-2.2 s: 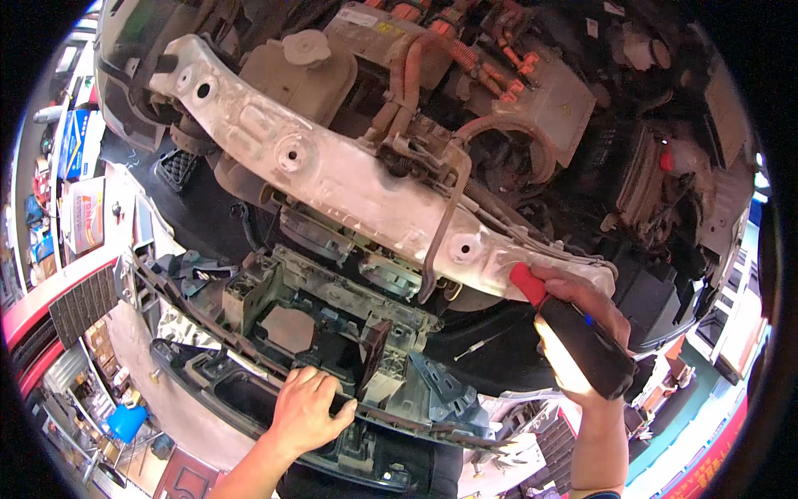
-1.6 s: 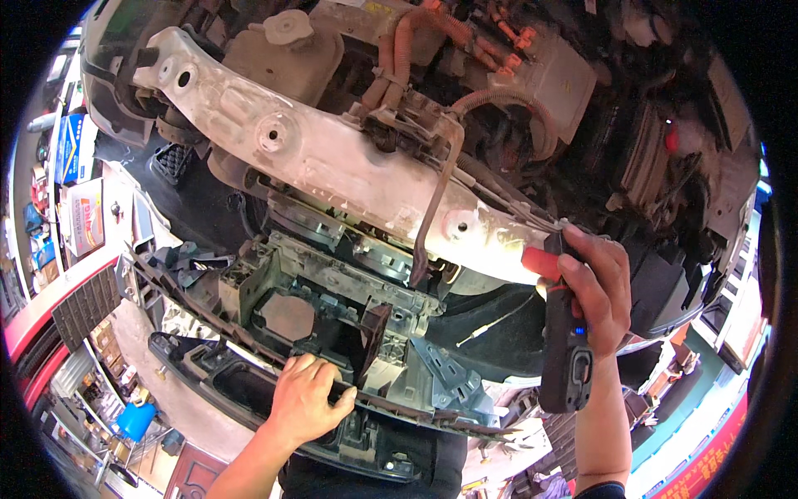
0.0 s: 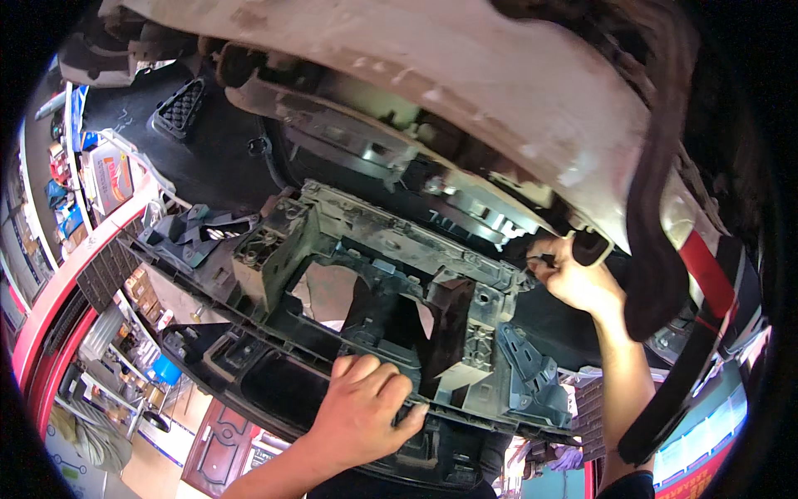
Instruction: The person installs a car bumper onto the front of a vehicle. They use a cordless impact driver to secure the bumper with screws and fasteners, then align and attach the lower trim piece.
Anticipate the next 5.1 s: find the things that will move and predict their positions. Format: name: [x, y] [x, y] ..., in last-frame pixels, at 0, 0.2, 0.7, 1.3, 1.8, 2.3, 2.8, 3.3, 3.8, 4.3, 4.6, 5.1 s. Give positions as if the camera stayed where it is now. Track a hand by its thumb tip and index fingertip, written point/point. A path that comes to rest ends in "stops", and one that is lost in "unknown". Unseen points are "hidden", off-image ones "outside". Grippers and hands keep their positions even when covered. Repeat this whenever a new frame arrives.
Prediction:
front bumper assembly: [362, 331] [354, 330] [358, 327] [367, 326] [365, 326] [365, 326] [362, 327] [365, 331] [393, 334] [455, 353] [451, 350] [501, 375]
thin black cable with metal tip: [544, 258] [543, 270] [533, 266] [532, 261] [530, 259] [529, 266] [528, 271] [559, 270] [542, 257] [524, 244] [523, 243] [530, 244]
left hand: [420, 409]/[401, 396] [422, 412]/[405, 396] [425, 410]/[408, 395] [424, 408]/[408, 393] [423, 408]/[406, 394] [425, 408]/[405, 393] [423, 409]/[408, 393] [423, 404]/[406, 391] [403, 402]/[393, 387] [405, 399]/[396, 389] [401, 398]/[396, 390] [412, 399]/[408, 393]
right hand: [540, 270]/[535, 259] [538, 279]/[534, 269] [532, 276]/[528, 267] [535, 272]/[536, 268] [535, 272]/[534, 266] [535, 274]/[535, 267] [531, 277]/[536, 273] [572, 310]/[562, 311] [523, 259]/[519, 255] [506, 269]/[513, 254] [512, 265]/[518, 250] [517, 266]/[523, 254]

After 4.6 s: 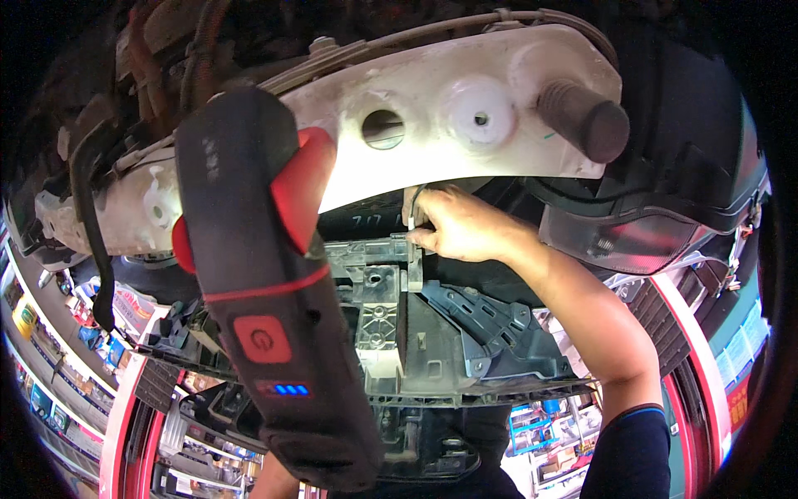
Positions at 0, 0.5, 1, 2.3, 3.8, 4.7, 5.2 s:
front bumper assembly: [380, 343] [438, 354] [320, 352] [317, 358] [322, 369] [393, 360] [391, 360]
thin black cable with metal tip: [413, 210] [420, 206] hidden hidden hidden [456, 210] [451, 210]
left hand: [346, 400]/[332, 394] [349, 399]/[335, 395] [359, 400]/[334, 392] [358, 420]/[341, 407] [426, 252]/[405, 236] [446, 241]/[413, 239] [434, 250]/[415, 237]
right hand: [417, 235]/[418, 217] [423, 233]/[424, 218] [425, 238]/[421, 221] [448, 255]/[445, 233] [455, 249]/[452, 232] stops

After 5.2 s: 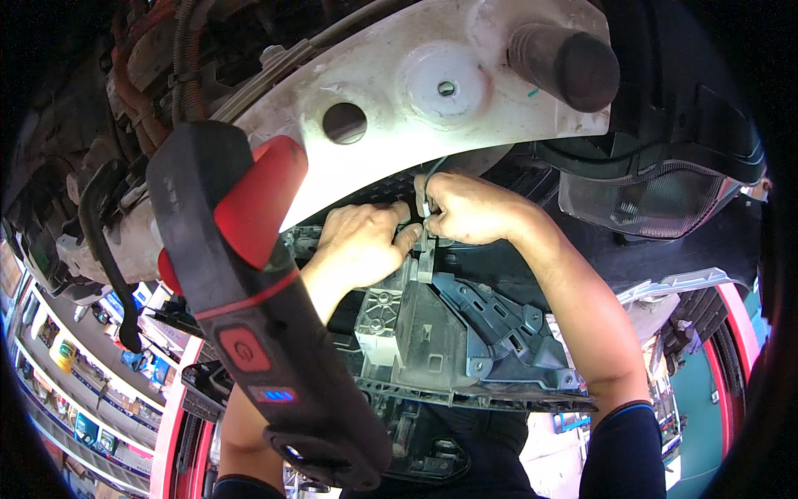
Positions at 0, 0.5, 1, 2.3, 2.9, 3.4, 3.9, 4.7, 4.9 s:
front bumper assembly: [387, 343] [425, 345] [465, 354] [462, 352] [352, 356] [292, 286] [384, 316] [312, 329] [311, 330]
thin black cable with metal tip: [428, 187] [433, 195] [433, 197] [443, 198] hidden hidden hidden [452, 190] [457, 188]
left hand: [417, 230]/[400, 220] [425, 239]/[403, 222] [423, 219]/[400, 206] [439, 223]/[432, 212] [439, 221]/[435, 207] [418, 212]/[407, 213] [412, 238]/[403, 227] stops
right hand: [436, 224]/[439, 208] [446, 224]/[438, 205] [442, 228]/[439, 210] [450, 240]/[438, 210] [442, 235]/[437, 216] [420, 228]/[428, 218] [426, 235]/[423, 219] [439, 225]/[428, 216] [442, 223]/[435, 217]

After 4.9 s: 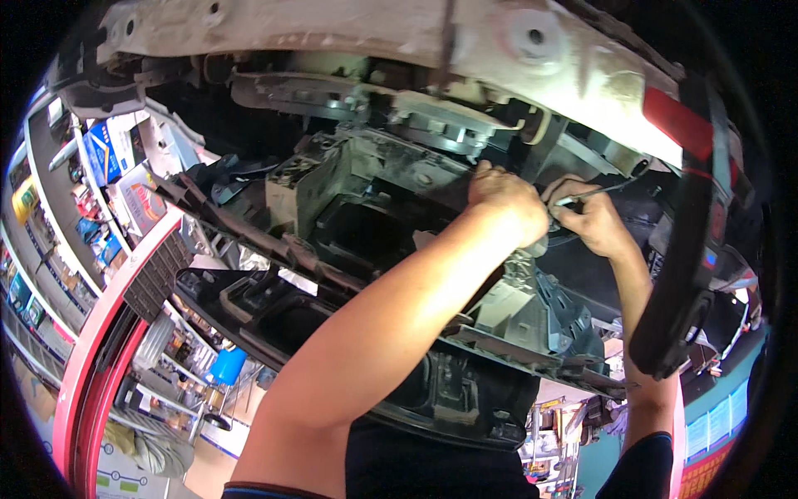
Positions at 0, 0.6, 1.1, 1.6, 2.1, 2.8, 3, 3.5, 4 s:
front bumper assembly: [362, 262] [370, 265] [371, 269] [377, 267] stops

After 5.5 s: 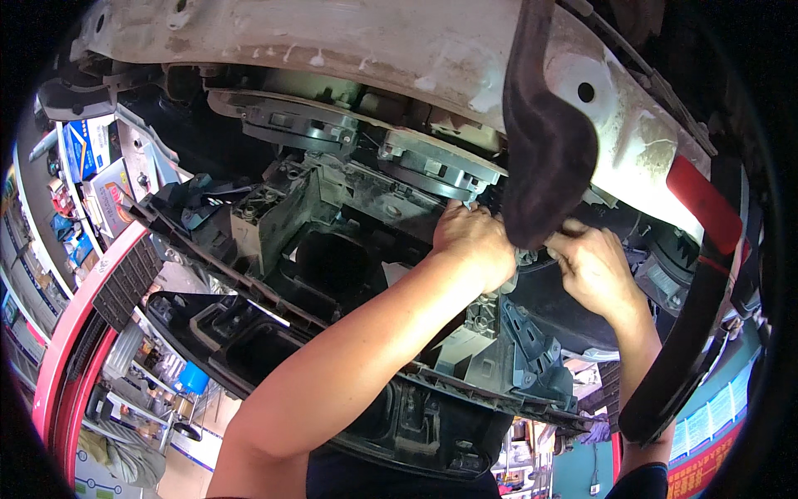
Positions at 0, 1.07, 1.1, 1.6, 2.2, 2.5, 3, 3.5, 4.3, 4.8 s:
thin black cable with metal tip: [549, 245] [532, 246] [532, 245] [540, 237] [545, 222] [534, 243] [542, 239] [560, 240] [559, 243] [584, 235]
left hand: [506, 240]/[484, 232] [505, 243]/[486, 234] [505, 243]/[486, 234] [505, 242]/[484, 234] [507, 242]/[487, 233] [507, 243]/[487, 234] [504, 245]/[523, 227] [500, 247]/[509, 219] [498, 250]/[507, 214] [499, 244]/[509, 209]
right hand: [563, 258]/[543, 237] [554, 257]/[539, 249] [554, 256]/[539, 249] [544, 250]/[535, 250] [546, 252]/[529, 245] [548, 249]/[538, 247] [555, 250]/[555, 239] [530, 252]/[526, 250] [525, 262]/[527, 255] [533, 244]/[535, 242]

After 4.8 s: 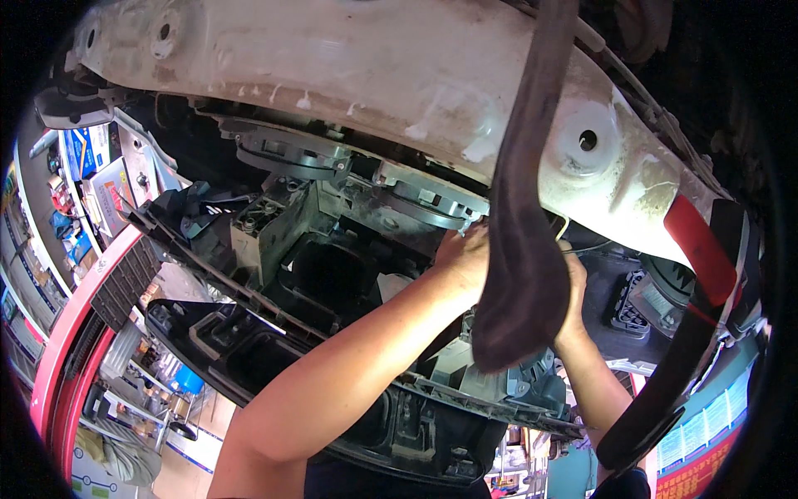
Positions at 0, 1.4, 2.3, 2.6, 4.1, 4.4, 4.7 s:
front bumper assembly: [342, 303] [400, 348] [429, 334] [429, 335] [374, 366] [390, 360] [402, 354]
thin black cable with metal tip: [580, 249] hidden [553, 264] [556, 270] hidden hidden hidden
left hand: [494, 257]/[505, 222] [488, 280]/[503, 244] [480, 273]/[498, 253] [483, 274]/[499, 248] [496, 281]/[505, 242] stops
right hand: [528, 258]/[531, 256] [536, 259]/[523, 258] [549, 259]/[538, 266] [546, 266]/[536, 269] [536, 250]/[535, 233] [545, 246]/[540, 238] [541, 254]/[536, 247]

